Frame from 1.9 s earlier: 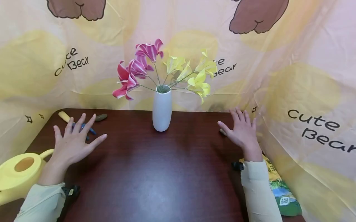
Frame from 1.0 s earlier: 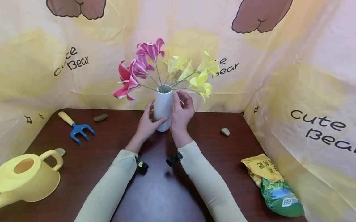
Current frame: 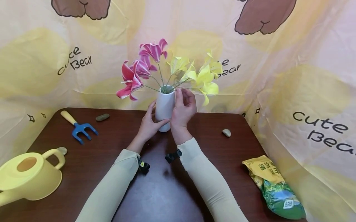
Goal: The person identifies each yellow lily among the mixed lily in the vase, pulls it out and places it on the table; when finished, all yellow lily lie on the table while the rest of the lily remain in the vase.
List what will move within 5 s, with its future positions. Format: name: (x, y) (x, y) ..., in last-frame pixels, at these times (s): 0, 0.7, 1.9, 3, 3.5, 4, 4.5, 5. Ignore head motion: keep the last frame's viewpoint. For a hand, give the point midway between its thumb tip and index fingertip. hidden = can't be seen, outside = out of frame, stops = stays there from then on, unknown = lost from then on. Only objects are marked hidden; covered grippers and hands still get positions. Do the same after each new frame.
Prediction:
yellow lily: (204, 84) (211, 77) (189, 115) (188, 115) stops
right hand: (182, 89) (188, 91) (193, 127) (194, 125) (189, 102) (182, 85) (180, 84) (181, 81)

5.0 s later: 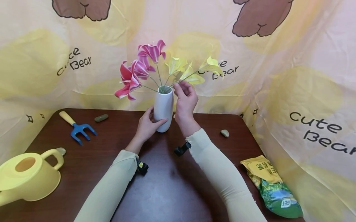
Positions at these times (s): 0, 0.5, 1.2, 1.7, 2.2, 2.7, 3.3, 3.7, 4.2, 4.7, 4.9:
yellow lily: (207, 67) (211, 37) (232, 20) (223, 60) (208, 97) (201, 110) stops
right hand: (180, 82) (187, 67) (209, 57) (215, 89) (212, 118) (207, 129) (207, 132) (207, 113) (182, 93) (175, 84) (176, 83)

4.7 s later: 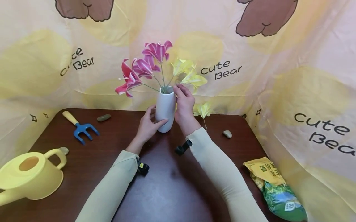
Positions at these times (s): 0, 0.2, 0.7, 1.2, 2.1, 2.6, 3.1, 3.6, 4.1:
yellow lily: (191, 79) (191, 79) (200, 65) (222, 51) (228, 99) (224, 111) (219, 114) (219, 114) (223, 116)
right hand: (178, 84) (178, 83) (188, 73) (208, 65) (227, 111) (226, 121) (223, 124) (223, 125) (222, 116)

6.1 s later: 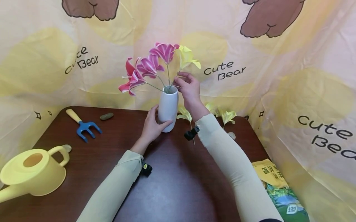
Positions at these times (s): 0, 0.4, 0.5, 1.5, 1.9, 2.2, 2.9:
yellow lily: (186, 60) (186, 57) (185, 55) (215, 69) (242, 91) (246, 105) (238, 116)
right hand: (179, 76) (180, 73) (180, 72) (214, 84) (242, 103) (248, 116) (242, 126)

